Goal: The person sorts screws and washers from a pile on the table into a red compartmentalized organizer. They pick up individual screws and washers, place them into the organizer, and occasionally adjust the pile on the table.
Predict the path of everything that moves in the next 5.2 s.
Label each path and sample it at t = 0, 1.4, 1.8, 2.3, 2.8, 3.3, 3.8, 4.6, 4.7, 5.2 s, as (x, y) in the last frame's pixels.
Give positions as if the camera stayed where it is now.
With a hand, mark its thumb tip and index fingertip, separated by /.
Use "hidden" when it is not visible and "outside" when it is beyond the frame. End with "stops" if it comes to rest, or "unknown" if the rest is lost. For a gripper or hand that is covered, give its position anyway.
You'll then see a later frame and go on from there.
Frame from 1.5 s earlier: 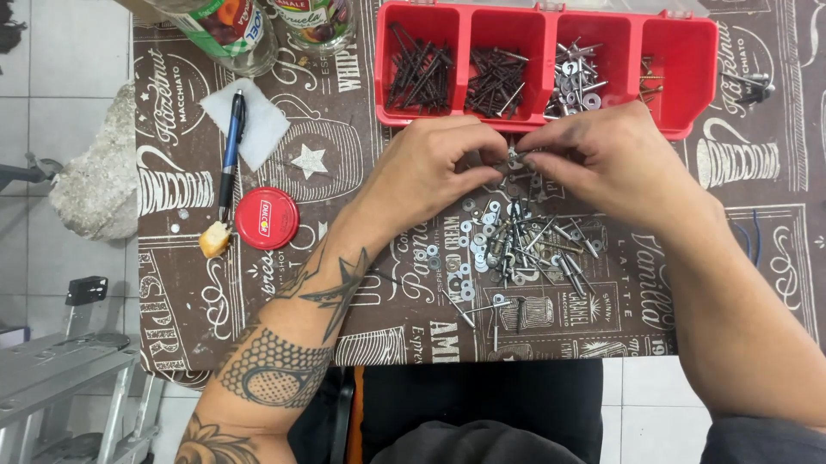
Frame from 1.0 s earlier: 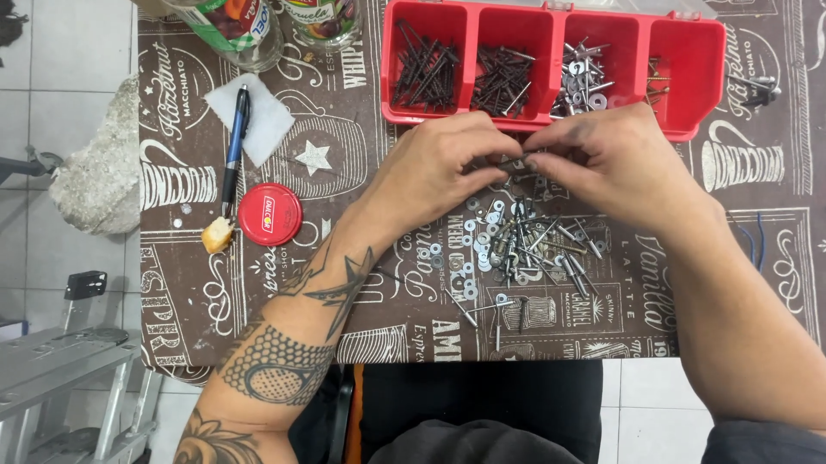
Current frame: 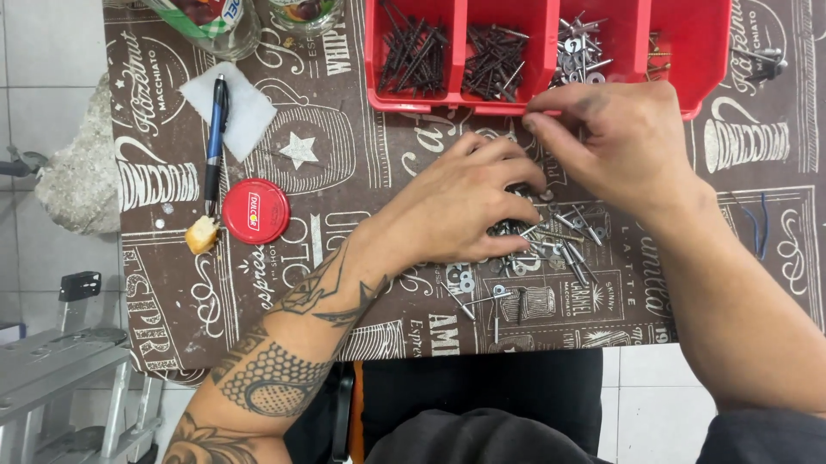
brass screw: hidden (555, 231) (656, 54) hidden hidden hidden hidden hidden hidden hidden
silver screw: hidden hidden hidden hidden hidden (516, 197) (530, 150) hidden hidden hidden
small bunch of dark screws: hidden (485, 169) (483, 167) (475, 156) (473, 158) (469, 150) (479, 156) (473, 149) (473, 145) (481, 160)
left hand: (526, 253)/(534, 224) (514, 169)/(511, 174) (514, 165)/(510, 173) (517, 153)/(504, 164) (515, 153)/(501, 165) (511, 144)/(503, 162) (520, 162)/(525, 162) (509, 149)/(511, 156) (508, 149)/(511, 156) (515, 168)/(516, 169)
right hand: (530, 113)/(532, 107) (559, 231)/(567, 231) (661, 84)/(663, 90) (547, 195)/(554, 184) (506, 228)/(518, 206) (514, 212)/(530, 210) (548, 136)/(543, 121) (533, 191)/(526, 177) (531, 196)/(528, 182) (525, 207)/(540, 196)

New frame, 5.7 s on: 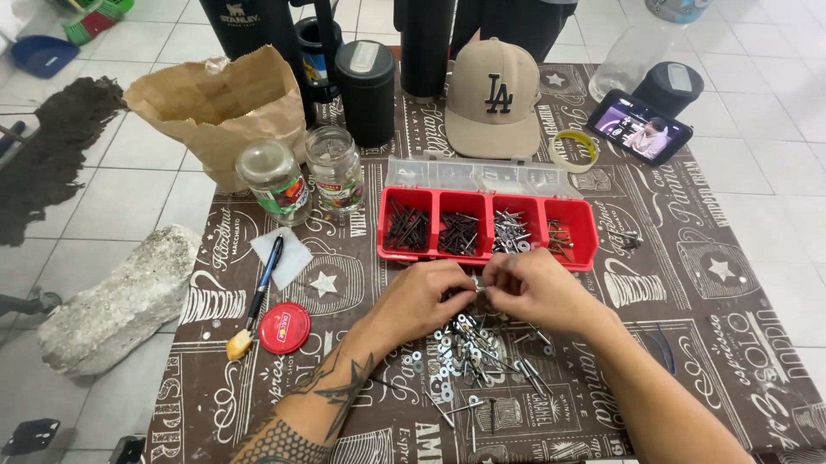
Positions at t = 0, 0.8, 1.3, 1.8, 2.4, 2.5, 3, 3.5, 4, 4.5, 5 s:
silver screw: (479, 286) (524, 227) hidden hidden hidden hidden hidden hidden hidden hidden hidden
silver screw: hidden hidden (529, 335) (500, 294) (505, 252) hidden hidden hidden hidden hidden hidden
small bunch of dark screws: (450, 293) (448, 288) (449, 291) (450, 293) (446, 287) (444, 285) (447, 286) (448, 286) (448, 289) (445, 284) (434, 269)
left hand: (471, 299)/(477, 295) (471, 290)/(472, 289) (476, 294)/(474, 294) (480, 299)/(477, 296) (471, 287)/(475, 288) (470, 285)/(473, 286) (471, 288)/(473, 287) (472, 293)/(475, 288) (471, 293)/(474, 291) (471, 285)/(475, 284) (466, 270)/(467, 270)
right hand: (486, 300)/(488, 297) (521, 241)/(519, 233) (530, 339)/(543, 340) (507, 300)/(509, 306) (507, 264)/(504, 249) (501, 285)/(501, 274) (485, 307)/(498, 300) (519, 329)/(524, 322) (515, 325)/(516, 320) (494, 341)/(499, 336) (456, 365)/(447, 359)

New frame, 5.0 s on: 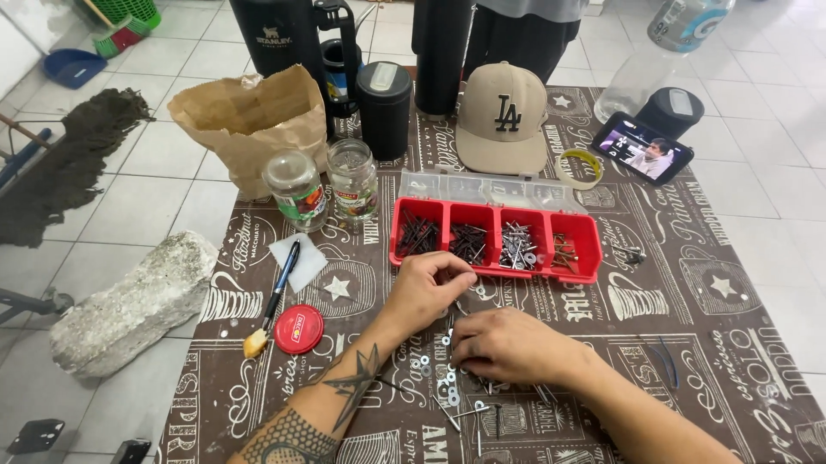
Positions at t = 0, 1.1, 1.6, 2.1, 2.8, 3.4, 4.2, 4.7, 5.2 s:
small bunch of dark screws: (444, 276) hidden hidden (456, 296) (454, 294) (441, 281) (439, 277) (440, 280) (450, 291)
left hand: (475, 277)/(476, 278) (484, 293)/(486, 282) (490, 300)/(492, 296) (481, 308)/(487, 306) (479, 300)/(480, 301) (466, 273)/(465, 281) (462, 266)/(462, 275) (463, 269)/(463, 278) (479, 285)/(479, 286)
right hand: (463, 370)/(455, 364) (483, 282)/(482, 270) (482, 285)/(479, 274) (539, 240)/(538, 230) (487, 290)/(481, 283) (489, 284)/(480, 269) (483, 332)/(480, 325) (478, 336)/(470, 329) (485, 304)/(484, 297)

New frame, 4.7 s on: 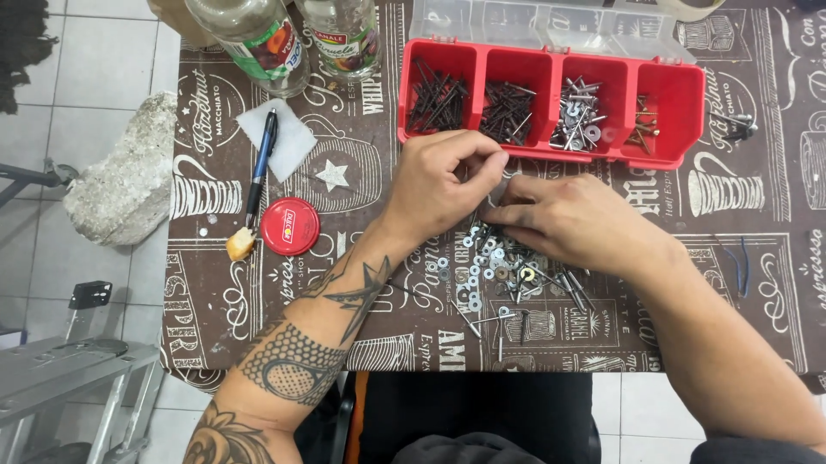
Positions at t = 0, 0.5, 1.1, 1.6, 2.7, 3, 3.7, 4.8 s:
small bunch of dark screws: (470, 168) (482, 183) hidden hidden hidden hidden hidden hidden
short black screw: hidden hidden (531, 167) (514, 177) (512, 174) (525, 165) (529, 159) hidden
left hand: (504, 153)/(501, 166) (523, 176)/(523, 177) (499, 147)/(500, 132) (504, 154)/(497, 153) (495, 143)/(506, 132) (493, 178)/(492, 167) (496, 153)/(510, 115) (513, 162)/(515, 149)
right hand: (512, 234)/(502, 225) (525, 197)/(525, 187) (537, 175)/(530, 163) (528, 192)/(521, 181) (528, 189)/(522, 178) (537, 177)/(532, 163) (539, 163)/(534, 153) (542, 160)/(543, 128)

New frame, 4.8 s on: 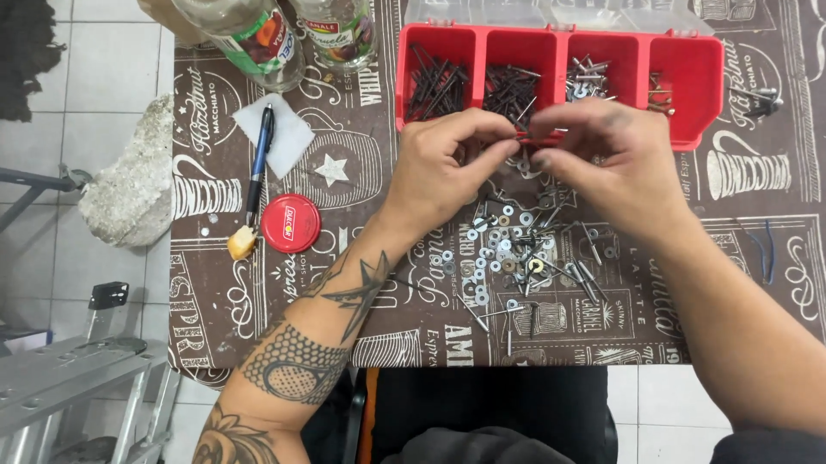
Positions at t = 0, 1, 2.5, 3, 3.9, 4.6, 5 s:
left hand: (515, 150)/(516, 135) (521, 193)/(519, 184) (502, 203)/(496, 197) (508, 198)/(501, 188) (510, 162)/(518, 135) (512, 168)/(518, 143) (500, 195)/(502, 181)
right hand: (546, 146)/(545, 112) (528, 157)/(520, 148) (556, 132)/(557, 76) (527, 161)/(512, 139) (523, 165)/(512, 143) (531, 162)/(521, 144) (544, 144)/(541, 123)

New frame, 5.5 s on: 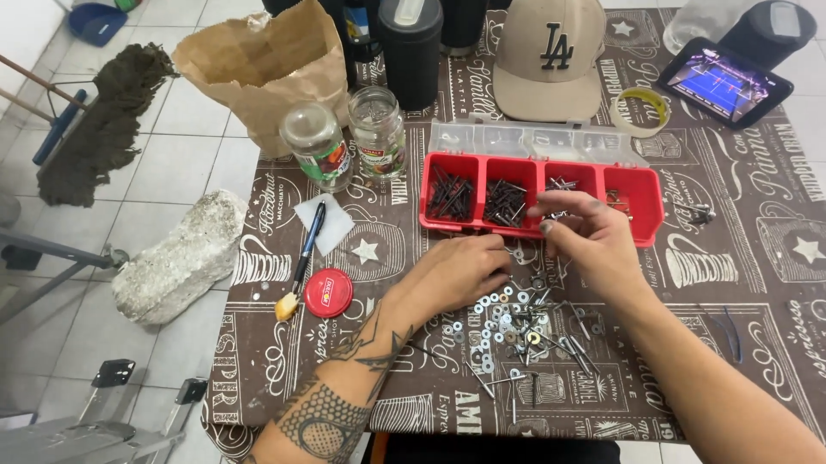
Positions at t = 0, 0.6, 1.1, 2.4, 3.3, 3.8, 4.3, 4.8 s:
dark metal screw: hidden hidden hidden (548, 214) (519, 251) (522, 213) hidden hidden
left hand: (500, 283)/(499, 277) (497, 270)/(499, 265) (495, 274)/(496, 268) (516, 255)/(518, 250) (522, 255)/(523, 252) (517, 303)/(517, 295) (500, 310)/(511, 300) (501, 272)/(502, 265)
right hand: (544, 230)/(537, 197) (534, 236)/(524, 214) (524, 250)/(515, 233) (546, 222)/(545, 210) (524, 253)/(516, 240) (532, 242)/(525, 201) (551, 219)/(536, 193) (518, 271)/(508, 260)

